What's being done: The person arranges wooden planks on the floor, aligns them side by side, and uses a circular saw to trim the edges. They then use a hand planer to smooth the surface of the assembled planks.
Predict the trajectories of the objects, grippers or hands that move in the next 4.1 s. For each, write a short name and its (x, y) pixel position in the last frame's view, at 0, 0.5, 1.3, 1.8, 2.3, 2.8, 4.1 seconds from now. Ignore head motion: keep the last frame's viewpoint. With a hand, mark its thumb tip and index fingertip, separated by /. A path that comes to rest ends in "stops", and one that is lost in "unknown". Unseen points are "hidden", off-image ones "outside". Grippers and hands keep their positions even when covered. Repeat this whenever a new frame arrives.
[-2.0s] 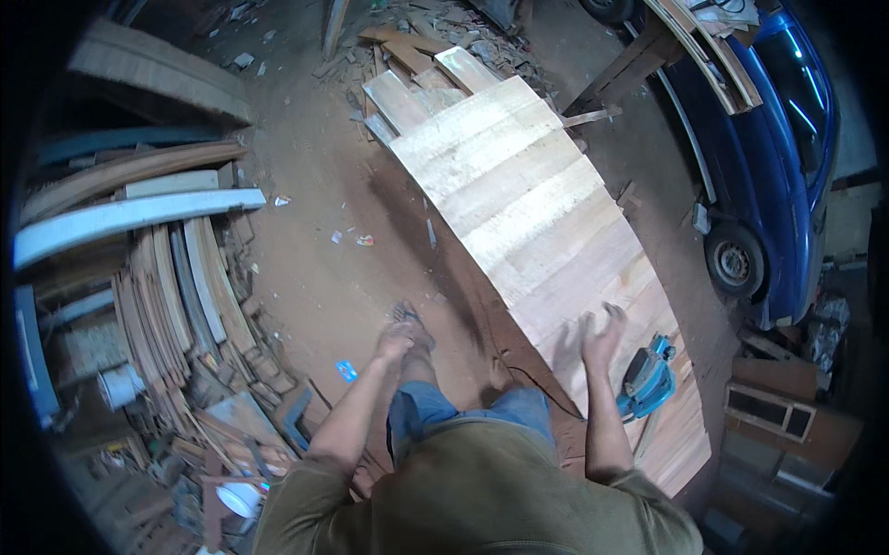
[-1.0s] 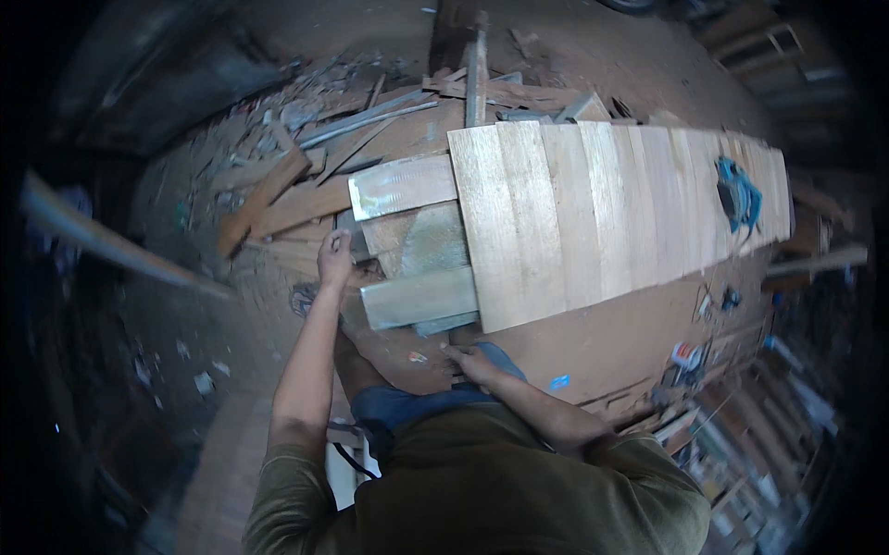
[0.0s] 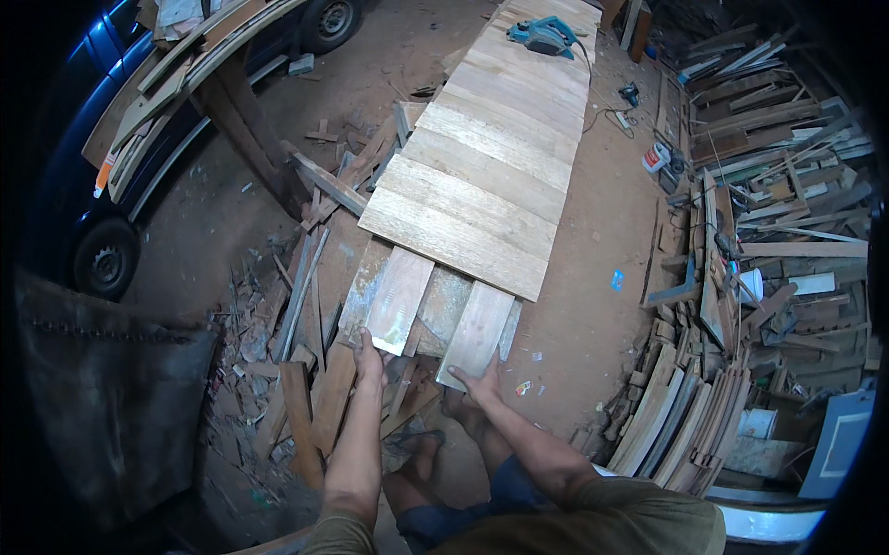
long panel of joined pale planks: (503, 118) (502, 129) (485, 192) (509, 136) (503, 140) (507, 133) (463, 200)
thick pale wooden beam: (399, 298) (390, 296) (387, 298) (381, 306) (381, 306) (381, 306) (370, 329)
left hand: (360, 327)/(369, 329) (354, 325)/(369, 327) (342, 317)/(341, 329) (381, 199)/(371, 210) (378, 225)/(372, 234) (368, 252)/(361, 258) (336, 308)/(337, 305)
right hand: (450, 370)/(498, 347) (458, 372)/(496, 348) (472, 363)/(500, 345) (543, 268)/(550, 267) (535, 290)/(546, 287) (528, 315)/(540, 310) (506, 358)/(516, 340)

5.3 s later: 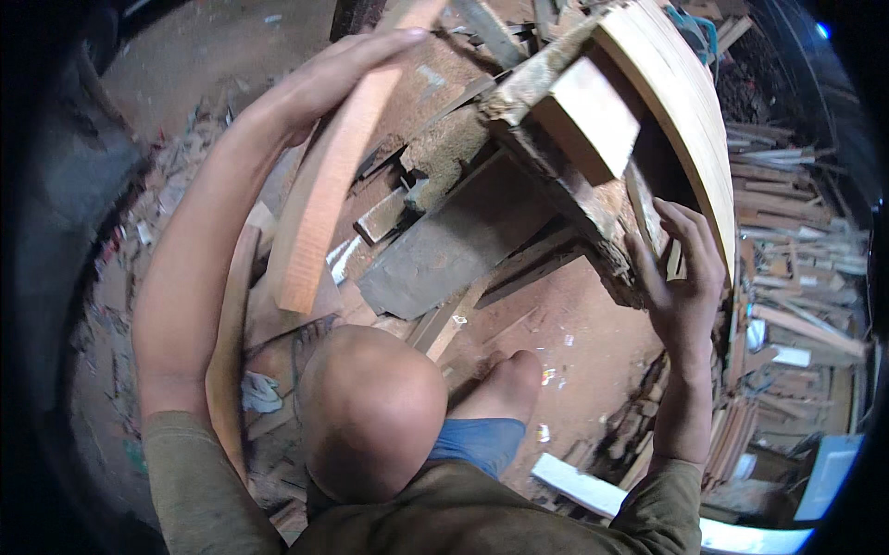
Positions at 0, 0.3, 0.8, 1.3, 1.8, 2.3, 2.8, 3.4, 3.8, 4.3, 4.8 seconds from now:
thick pale wooden beam: (589, 118) (589, 118) (589, 118) (589, 118) (589, 118) (589, 118) (593, 113) (606, 102) (613, 106) (652, 125) (604, 111)
short reddish-brown board: (340, 153) (365, 198) (336, 229) (341, 196) (474, 64) (505, 282) (508, 286) (506, 223) (532, 202) (543, 182) (537, 186)
left hand: (419, 45)/(393, 60) (401, 91)/(400, 119) (344, 63)/(361, 70) (357, 33)/(369, 63) (439, 32)/(430, 55) (581, 86)/(521, 136) (566, 122)/(559, 178) (584, 122)/(570, 174) (589, 117)/(576, 174) (632, 123)/(605, 199) (597, 164)/(576, 80)
right hand: (645, 239)/(665, 203) (601, 186)/(606, 123) (607, 175)/(625, 125) (604, 189)/(628, 155) (506, 345)/(611, 192) (574, 423)/(606, 358) (566, 422)/(599, 371) (554, 383)/(598, 324) (549, 331)/(600, 267) (552, 279)/(603, 225) (556, 278)/(589, 234)

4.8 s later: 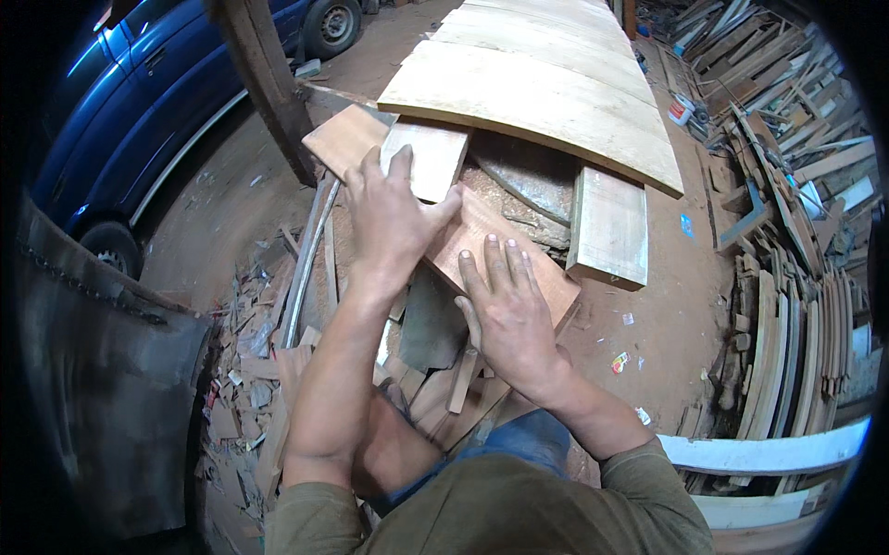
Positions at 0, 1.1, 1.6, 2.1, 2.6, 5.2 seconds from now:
long panel of joined pale planks: (535, 49) (538, 49) (539, 57) (563, 34) stops
thick pale wooden beam: (425, 160) (417, 176) (417, 176) (417, 176) (417, 176) hidden
short reddish-brown board: (451, 229) (469, 211) (469, 211) (469, 211) (468, 170) (338, 118)
left hand: (452, 196)/(398, 153) (427, 76)/(401, 93) (407, 91)/(395, 109) (296, 147)/(301, 149) (391, 162)/(411, 173) unknown
right hand: (468, 297)/(473, 252) (641, 133)/(667, 138) (648, 156)/(659, 159) (663, 165)/(661, 165) (693, 163)/(692, 161) (789, 275)/(778, 282)

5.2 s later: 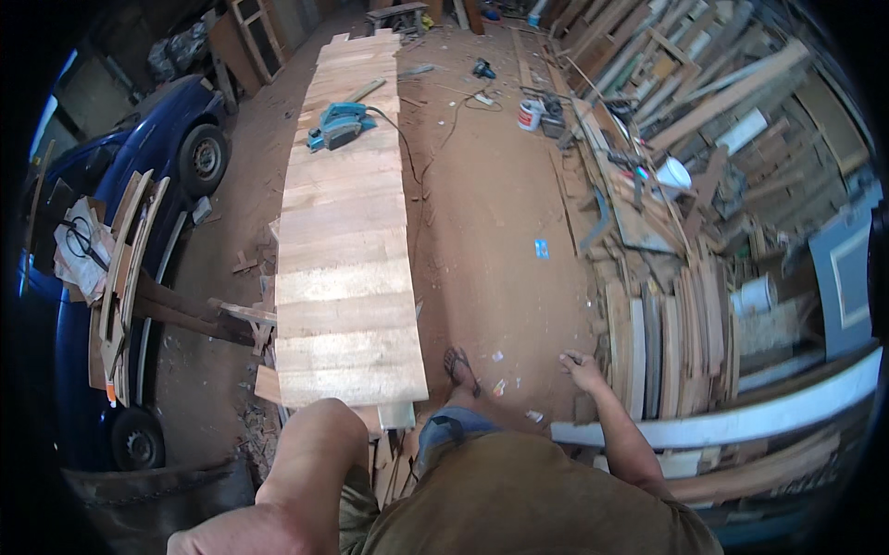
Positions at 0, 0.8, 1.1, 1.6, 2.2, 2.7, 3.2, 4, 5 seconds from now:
blue electric hand planer: (342, 125) (342, 125) (329, 145) (350, 139) (523, 82) (539, 87) (450, 79) (392, 108) (325, 206)
clear plastic oil bottle: hidden (623, 164) (623, 164) (623, 164) (624, 155) (579, 28) outside (369, 14) (291, 108)
right hand: (559, 360)/(561, 356) (549, 222)/(552, 230) (553, 142)/(554, 151) (594, 164)/(592, 173) (610, 151)/(615, 162) (593, 30)/(583, 23) outside (363, 16)/(360, 15) (294, 104)/(283, 112)

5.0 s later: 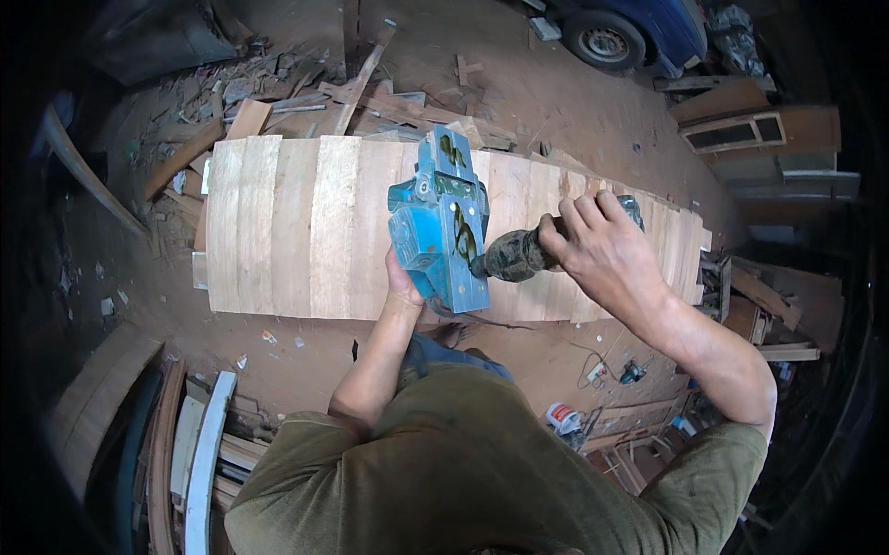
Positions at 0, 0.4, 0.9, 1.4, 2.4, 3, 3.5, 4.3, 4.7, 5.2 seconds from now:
blue electric hand planer: (442, 222) (398, 217) (394, 219) (379, 189) (396, 223) (496, 291) (391, 162) (562, 307) (515, 255) (566, 304)
clear plastic oil bottle: (553, 241) (491, 249) outside outside hidden hidden hidden hidden hidden hidden
left hand: (399, 232)/(427, 218) (363, 231)/(382, 224) (416, 229)/(401, 229) (408, 198)/(387, 200) (300, 274)/(272, 268) (323, 289)/(298, 279) (324, 293)/(300, 282) (417, 270)/(403, 257) (417, 269)/(402, 257) (529, 239)/(525, 228)
right hand: (573, 235)/(564, 210) (536, 245)/(522, 216) (525, 2)/outside outside (398, 248)/(405, 231) (504, 314)/(507, 301) (397, 147)/(399, 162) (585, 327)/(581, 320) (530, 276)/(524, 265) (579, 332)/(578, 320)

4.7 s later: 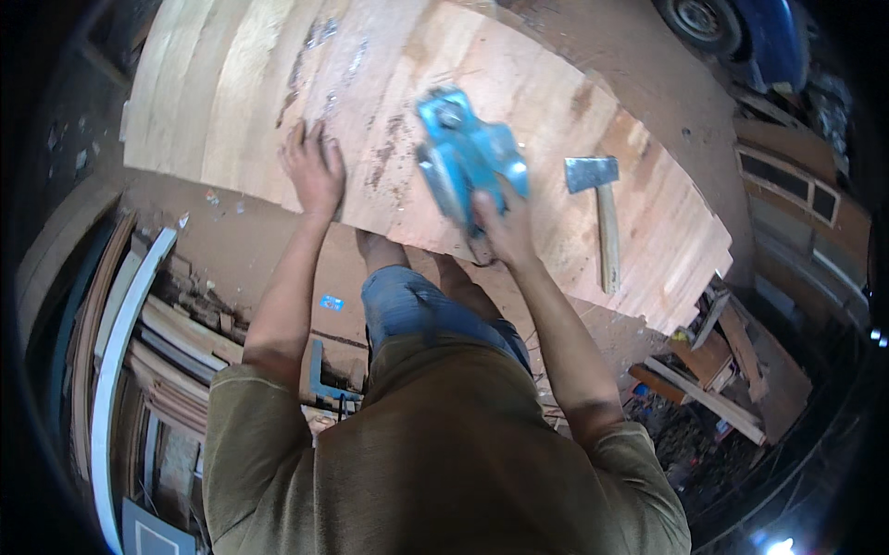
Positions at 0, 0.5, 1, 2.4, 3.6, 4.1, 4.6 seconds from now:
blue electric hand planer: (468, 160) (524, 257) (570, 317) (558, 216) (474, 138) (428, 195) (426, 199)
hatchet with wooden handle: (603, 219) (603, 219) (598, 171) (311, 279) (511, 358) (365, 412) hidden
left hand: (334, 143)/(319, 123) (500, 147)/(501, 129) (571, 170)/(571, 150) (341, 317)/(320, 317) (491, 120)/(482, 102) (455, 185)/(445, 155) (432, 187)/(431, 164)
right hand: (477, 198)/(479, 180) (527, 302)/(533, 284) (573, 342)/(563, 338) (536, 241)/(543, 216) (481, 378)/(498, 370) (365, 402)/(361, 398) (367, 407)/(369, 413)

